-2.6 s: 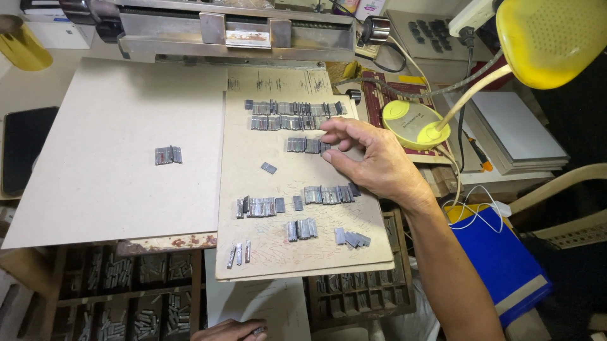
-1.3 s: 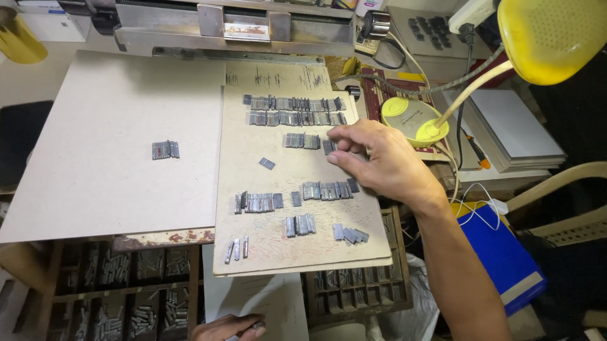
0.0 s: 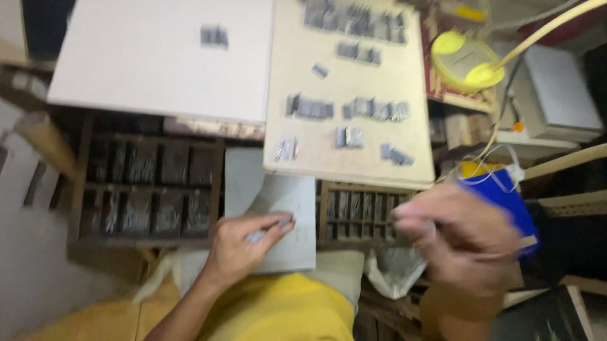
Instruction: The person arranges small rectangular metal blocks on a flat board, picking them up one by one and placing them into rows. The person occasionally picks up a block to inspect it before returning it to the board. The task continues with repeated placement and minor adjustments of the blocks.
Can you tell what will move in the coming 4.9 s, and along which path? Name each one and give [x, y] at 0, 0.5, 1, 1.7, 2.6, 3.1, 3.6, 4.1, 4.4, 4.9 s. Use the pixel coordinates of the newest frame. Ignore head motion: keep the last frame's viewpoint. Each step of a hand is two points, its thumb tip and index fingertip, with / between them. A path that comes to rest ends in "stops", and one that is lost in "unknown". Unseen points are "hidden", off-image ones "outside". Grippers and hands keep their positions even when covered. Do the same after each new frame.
small bunch of metal type: [284, 223] [315, 253] [316, 254] [313, 249] [307, 239] [309, 240] [315, 248] [318, 254] [317, 254] [314, 248]
left hand: [289, 231]/[289, 217] [312, 255]/[320, 246] [313, 259]/[322, 247] [312, 254]/[318, 242] [312, 248]/[314, 238] [313, 246]/[314, 235] [317, 252]/[321, 241] stops
right hand: [402, 223]/[400, 219] [319, 256]/[322, 241] [317, 259]/[320, 247] [319, 250]/[321, 246] [394, 177]/[395, 177] [374, 204]/[385, 192] [339, 213]/[347, 206] [318, 258]/[320, 247] [320, 255]/[319, 248] [355, 208]/[356, 204]

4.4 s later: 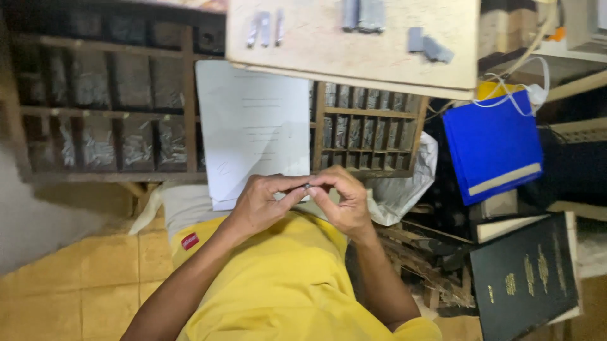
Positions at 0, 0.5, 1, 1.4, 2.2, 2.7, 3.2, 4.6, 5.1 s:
printed paper sheet: [256, 134] [256, 134] [256, 134] [256, 134] [256, 134] [255, 136] [185, 124] [191, 137] [191, 137]
small bunch of metal type: [306, 187] [304, 180] [302, 175] [300, 180] hidden hidden hidden hidden hidden
left hand: [305, 191]/[314, 176] [304, 186]/[311, 174] [300, 181]/[306, 168] [299, 185]/[307, 172] [280, 182]/[281, 164] [227, 156]/[194, 134] [135, 146]/[130, 142] [76, 129]/[46, 100] outside
right hand: [310, 188]/[309, 180] [352, 135]/[353, 131] [398, 111]/[404, 101] [328, 168]/[327, 158] [308, 186]/[307, 180] [319, 187]/[318, 180] [307, 194]/[301, 188] [508, 73]/[523, 54] outside

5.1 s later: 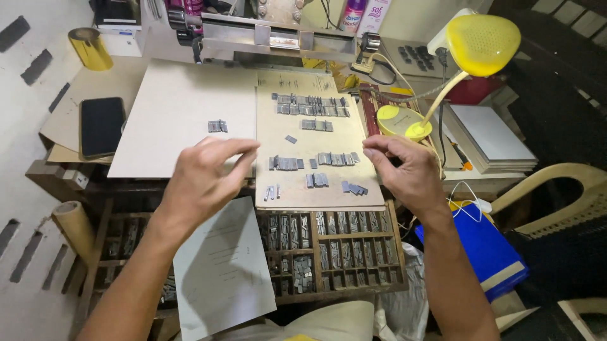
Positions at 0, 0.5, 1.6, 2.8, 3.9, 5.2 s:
row of metal type with raised dividers: [336, 159] [336, 159] [336, 159] [336, 159] [303, 132] [299, 124]
left hand: [248, 155]/[259, 151] [283, 125]/[289, 136] [275, 135]/[284, 133] [315, 160]/[317, 156] [282, 132]/[290, 127] [278, 123]/[285, 121]
right hand: [366, 153]/[361, 145] [348, 133]/[341, 127] [365, 150]/[357, 141] [366, 161]/[357, 150] [317, 137]/[310, 132] [346, 150]/[340, 145]

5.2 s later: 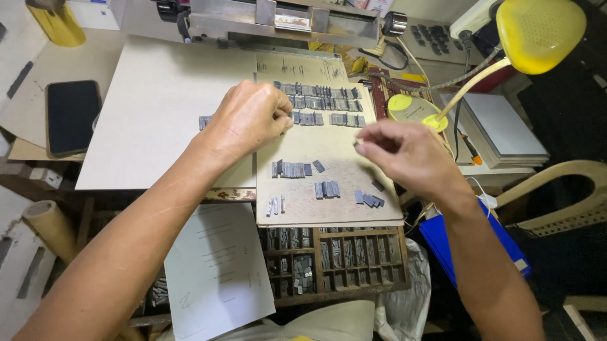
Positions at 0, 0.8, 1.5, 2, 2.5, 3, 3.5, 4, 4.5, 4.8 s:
short row of metal type: [347, 120] [332, 119] [344, 119] [347, 119] stops
left hand: [283, 118]/[291, 116] [289, 120]/[301, 119] [291, 120]/[301, 116] [291, 118]/[304, 116] [273, 137]/[275, 140] [298, 147]/[305, 146] [299, 140]/[314, 138] [262, 180]/[273, 156] [264, 177]/[279, 158] [285, 182]/[292, 156]
right hand: [363, 155]/[355, 148] [332, 114]/[326, 116] [342, 124]/[333, 108] [320, 124]/[314, 109] [376, 153]/[362, 144] [384, 198]/[367, 181] [389, 195]/[376, 180] [333, 170]/[317, 160] [322, 169]/[302, 150] [326, 162]/[310, 142]

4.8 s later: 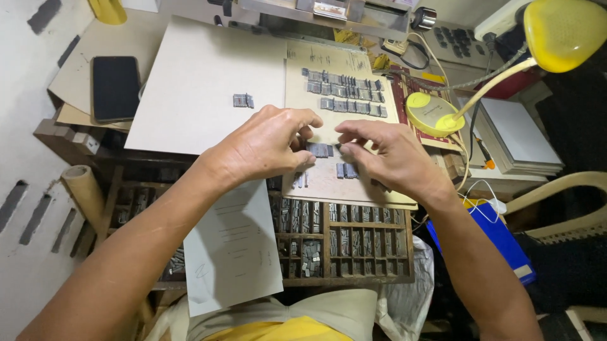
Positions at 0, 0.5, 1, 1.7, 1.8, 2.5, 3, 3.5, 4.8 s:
compact row of metal type: [318, 150] [316, 151] [315, 151] [308, 118] [306, 112] [313, 101] [312, 102] [322, 104] [314, 107]
left hand: [310, 161]/[317, 138] [302, 157]/[314, 136] [296, 156]/[314, 133] [298, 126]/[303, 107] [298, 120]/[302, 101] [299, 104]/[307, 86] [310, 108]/[319, 94] [317, 108]/[325, 94] [290, 99]/[315, 92]
right hand: [349, 146]/[335, 126] [336, 150]/[323, 130] [332, 150]/[318, 126] [321, 121]/[311, 94] [320, 114]/[310, 92] [343, 101]/[338, 85] [390, 123]/[388, 107] [384, 119]/[379, 105] [391, 101]/[378, 91]

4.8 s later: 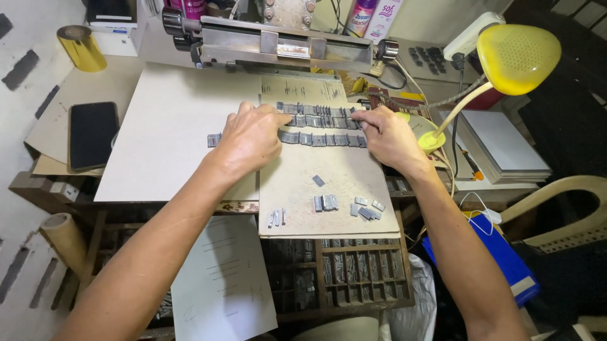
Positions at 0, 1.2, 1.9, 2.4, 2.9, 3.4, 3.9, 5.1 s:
printed paper sheet: [223, 280] [223, 280] [216, 283] [214, 293] stops
flat metal spacer: [319, 180] [319, 180] [319, 180] [319, 180] [319, 180] [319, 180] [330, 165] hidden
small pile of flat metal spacers: [365, 211] [365, 211] [365, 211] [365, 211] [344, 249] [325, 282] [309, 277] hidden
left hand: [263, 132]/[289, 123] [208, 230]/[203, 218] [206, 326]/[207, 315] [248, 313]/[252, 301] [323, 255]/[346, 245] [318, 256]/[339, 245] [292, 248]/[319, 237] [275, 254]/[285, 254]
right hand: [365, 126]/[352, 117] [375, 225]/[371, 210] [382, 260]/[367, 239] [385, 229]/[381, 201] [348, 236]/[346, 214] [341, 206]/[331, 201] [335, 172]/[330, 168] unknown

